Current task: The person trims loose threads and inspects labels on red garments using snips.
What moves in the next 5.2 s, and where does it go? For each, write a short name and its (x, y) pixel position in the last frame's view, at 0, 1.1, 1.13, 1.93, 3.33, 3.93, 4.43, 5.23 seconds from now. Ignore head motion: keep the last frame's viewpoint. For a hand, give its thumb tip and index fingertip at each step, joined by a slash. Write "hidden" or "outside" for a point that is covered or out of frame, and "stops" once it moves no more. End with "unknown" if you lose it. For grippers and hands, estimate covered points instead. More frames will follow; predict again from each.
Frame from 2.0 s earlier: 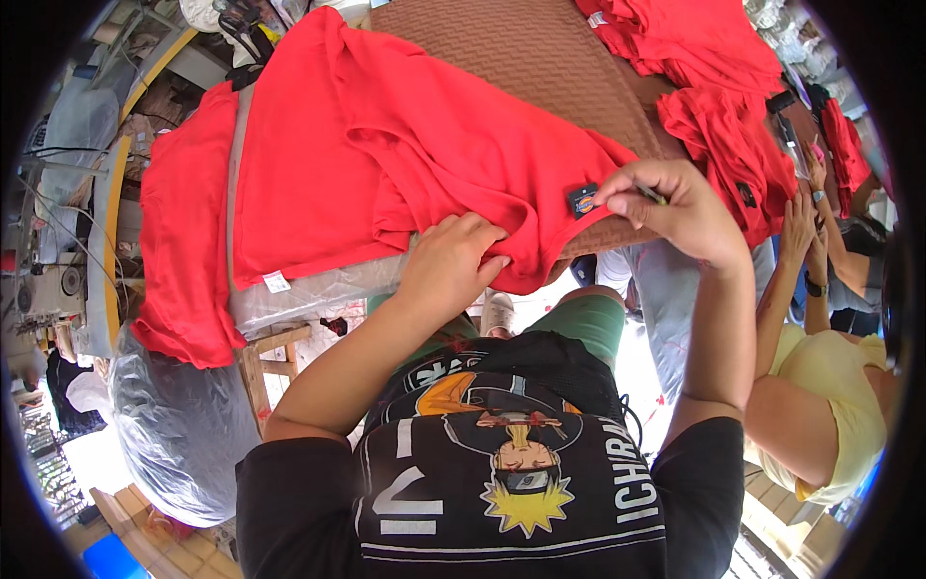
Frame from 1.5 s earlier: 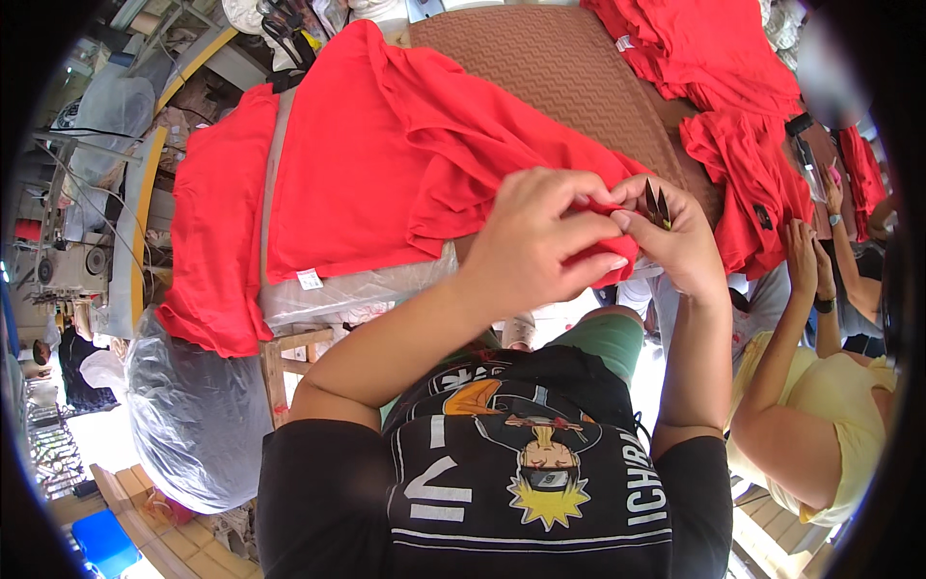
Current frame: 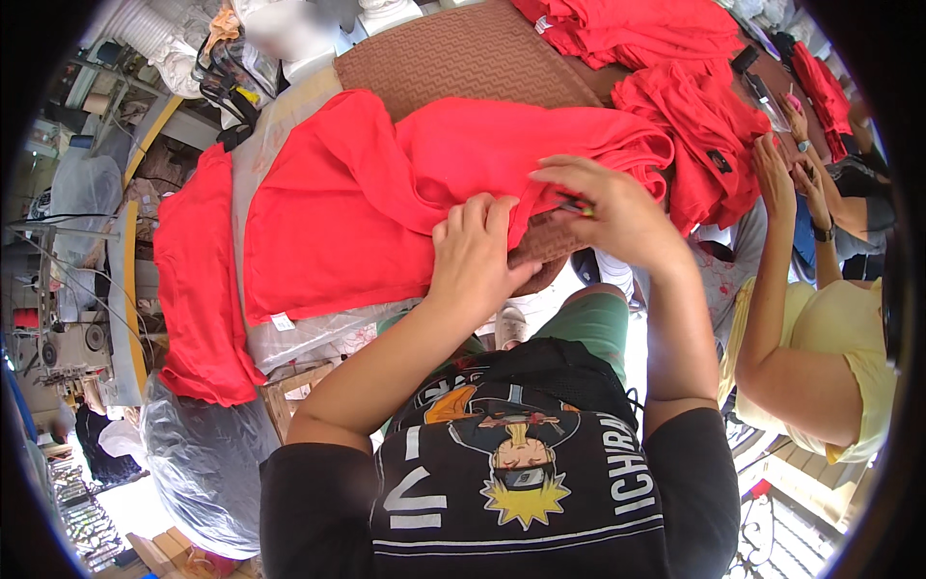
red T-shirt: (427, 195) (402, 187) (400, 178) (383, 196) (404, 197) stops
thread snips: (574, 207) (671, 170) (678, 165) (621, 162) (553, 233) (536, 227) (534, 228) (518, 239)
left hand: (515, 250)/(505, 202) (203, 121)/(202, 116) (209, 117)/(204, 112) (302, 116)/(312, 95) (455, 250)/(438, 227) (471, 246)/(469, 227) (473, 246)/(472, 228) (461, 240)/(471, 229)
right hand: (566, 215)/(546, 173) (617, 141)/(618, 136) (631, 138)/(631, 132) (568, 154)/(566, 140) (532, 252)/(531, 221) (519, 237)/(509, 212) (506, 239)/(501, 213) (513, 252)/(500, 219)

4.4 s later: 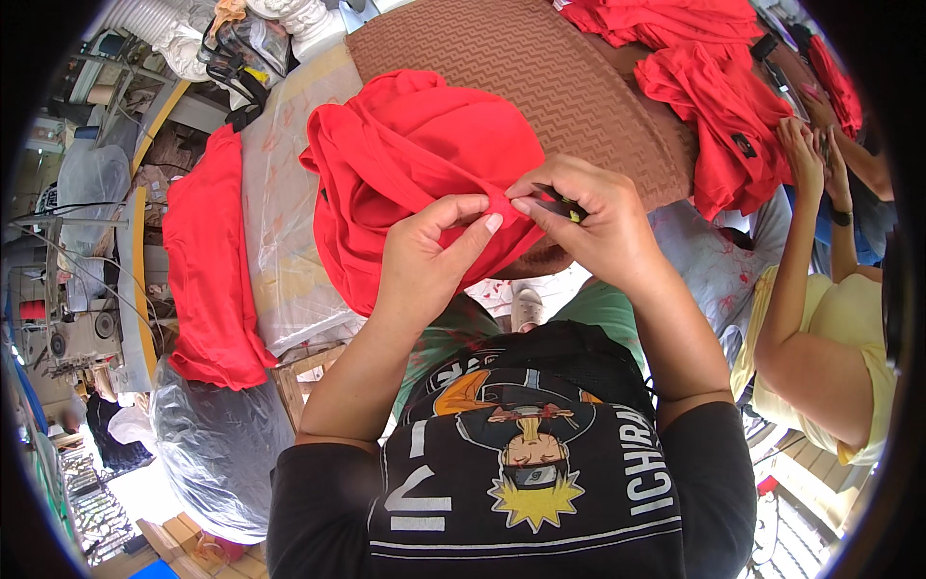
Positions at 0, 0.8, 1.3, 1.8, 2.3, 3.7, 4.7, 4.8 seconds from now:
red T-shirt: (420, 171) (416, 173) (417, 173) (417, 173) hidden (415, 99) (464, 93) (468, 110)
thread snips: (558, 204) (542, 215) (539, 209) (532, 216) (532, 213) (616, 150) (632, 144) (654, 153)
right hand: (529, 216)/(524, 188) (537, 229)/(523, 193) (544, 214)/(526, 190) (539, 226)/(521, 200) (538, 221)/(523, 198) (580, 150)/(583, 157) (579, 138)/(580, 144) (629, 134)/(617, 155)

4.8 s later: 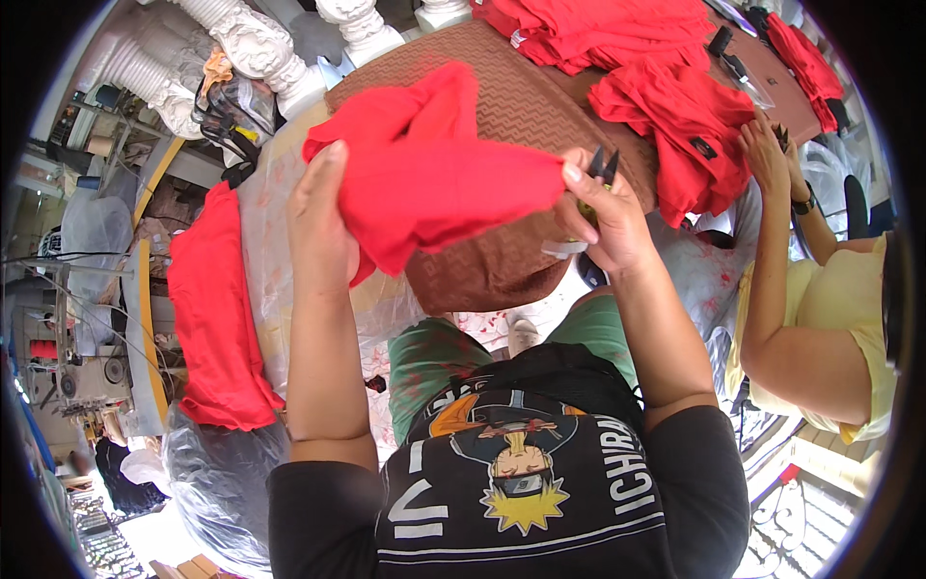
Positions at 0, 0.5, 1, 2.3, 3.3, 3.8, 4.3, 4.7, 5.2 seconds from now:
red T-shirt: (427, 166) (424, 192) (436, 169) (160, 2) (430, 198) (433, 203) (465, 186) (457, 206) (451, 194)
thread snips: (599, 177) (599, 179) (580, 121) hidden (495, 199) (535, 177) (556, 196) (572, 211) (515, 243)
left hand: (332, 144)/(360, 139) (365, 190)/(386, 202) (372, 194)/(366, 172) unknown
right hand: (573, 164)/(566, 185) (552, 182)/(552, 181) (549, 118)/(540, 94) unknown

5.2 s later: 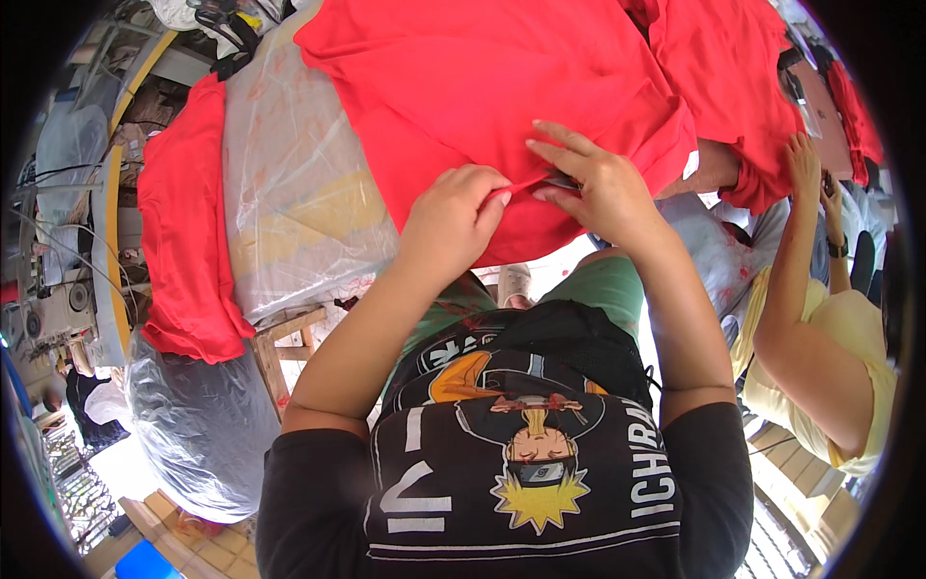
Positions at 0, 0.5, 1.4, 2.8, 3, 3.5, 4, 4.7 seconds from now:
thread snips: (561, 181) (599, 130) (560, 160) (590, 119) (619, 111) (625, 112) (753, 24) (726, 155)
red T-shirt: (185, 224) (185, 224) (185, 224) (300, 85) (341, 84) (375, 115) (484, 95) (471, 111)
left hand: (505, 201)/(501, 177) (411, 152)/(405, 140) (529, 247)/(519, 184) (443, 56)/(426, 53) (445, 131)/(444, 133) (500, 52)/(485, 36) (362, 0)/outside (449, 143)/(431, 114)
right hand: (549, 182)/(545, 157) (578, 132)/(582, 114) (550, 165)/(544, 152) (582, 113)/(583, 107) (601, 101)/(596, 89) (600, 99)/(599, 81) (717, 13)/outside (698, 159)/(688, 130)

